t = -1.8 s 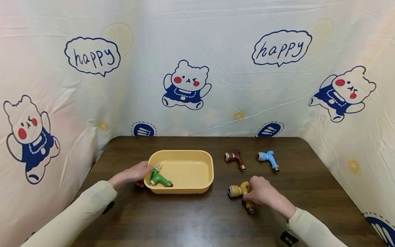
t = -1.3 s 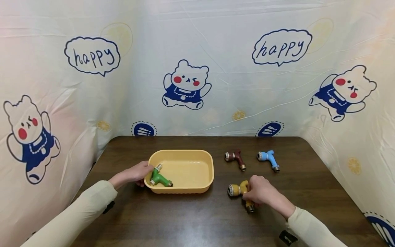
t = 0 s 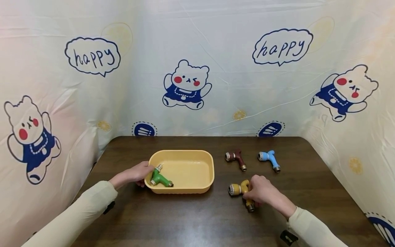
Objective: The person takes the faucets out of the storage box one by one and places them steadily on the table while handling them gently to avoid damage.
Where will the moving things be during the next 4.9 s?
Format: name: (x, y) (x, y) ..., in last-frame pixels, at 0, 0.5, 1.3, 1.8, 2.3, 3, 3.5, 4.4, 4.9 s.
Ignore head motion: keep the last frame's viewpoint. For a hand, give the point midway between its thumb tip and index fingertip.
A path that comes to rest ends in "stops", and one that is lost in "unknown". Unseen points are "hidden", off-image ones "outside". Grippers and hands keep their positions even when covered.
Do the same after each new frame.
right hand: (243, 199) (242, 199) (242, 199) (243, 199) (243, 197) (243, 189) (241, 185) (235, 175) (231, 172)

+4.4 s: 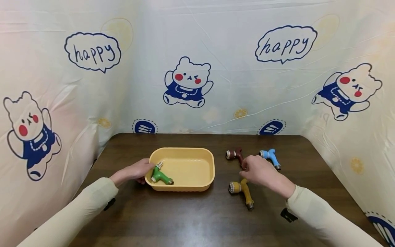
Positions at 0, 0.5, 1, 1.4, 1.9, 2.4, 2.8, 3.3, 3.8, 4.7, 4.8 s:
right hand: (235, 174) (231, 170) (226, 166) (223, 165) (220, 165) (216, 163) (211, 163) (209, 161) (208, 159) (204, 158) (203, 158)

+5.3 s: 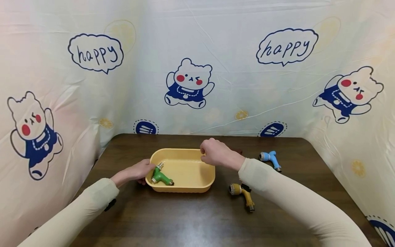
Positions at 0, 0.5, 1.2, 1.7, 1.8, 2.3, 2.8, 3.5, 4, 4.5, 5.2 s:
right hand: (200, 157) (197, 157) (192, 158) (189, 158) (188, 159) (185, 159) (181, 161) (174, 168) (168, 172) (163, 177) (163, 178)

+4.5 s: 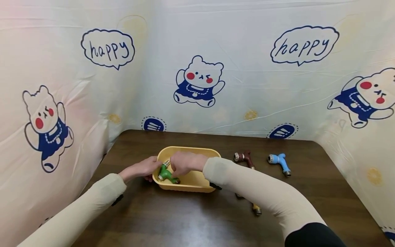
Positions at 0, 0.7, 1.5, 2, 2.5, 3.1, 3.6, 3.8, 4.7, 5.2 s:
green faucet: (167, 175) (167, 174) (170, 175) (178, 175) (183, 174) (183, 174) (183, 174) (183, 174) (186, 172) (188, 172)
right hand: (170, 176) (170, 176) (172, 176) (181, 176) (187, 171) (185, 172) (184, 173) (184, 173) (187, 171) (189, 171)

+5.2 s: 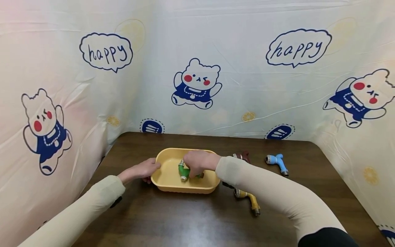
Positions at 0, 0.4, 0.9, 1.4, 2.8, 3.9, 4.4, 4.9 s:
green faucet: (186, 173) (187, 173) (188, 172) (188, 172) (195, 168) (199, 167) (200, 166) (203, 165)
right hand: (187, 172) (187, 173) (187, 174) (187, 174) (195, 170) (198, 170) (200, 169) (203, 168)

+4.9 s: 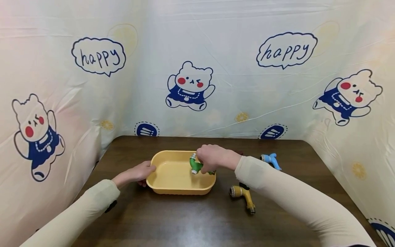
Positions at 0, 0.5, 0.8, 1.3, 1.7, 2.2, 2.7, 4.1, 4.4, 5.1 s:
green faucet: (198, 166) (201, 167) (203, 167) (207, 166) (209, 167) (212, 166) (215, 167) (226, 170) (228, 172) (230, 177)
right hand: (198, 169) (201, 170) (203, 170) (207, 170) (209, 171) (212, 172) (215, 172) (226, 176) (228, 177) (231, 181)

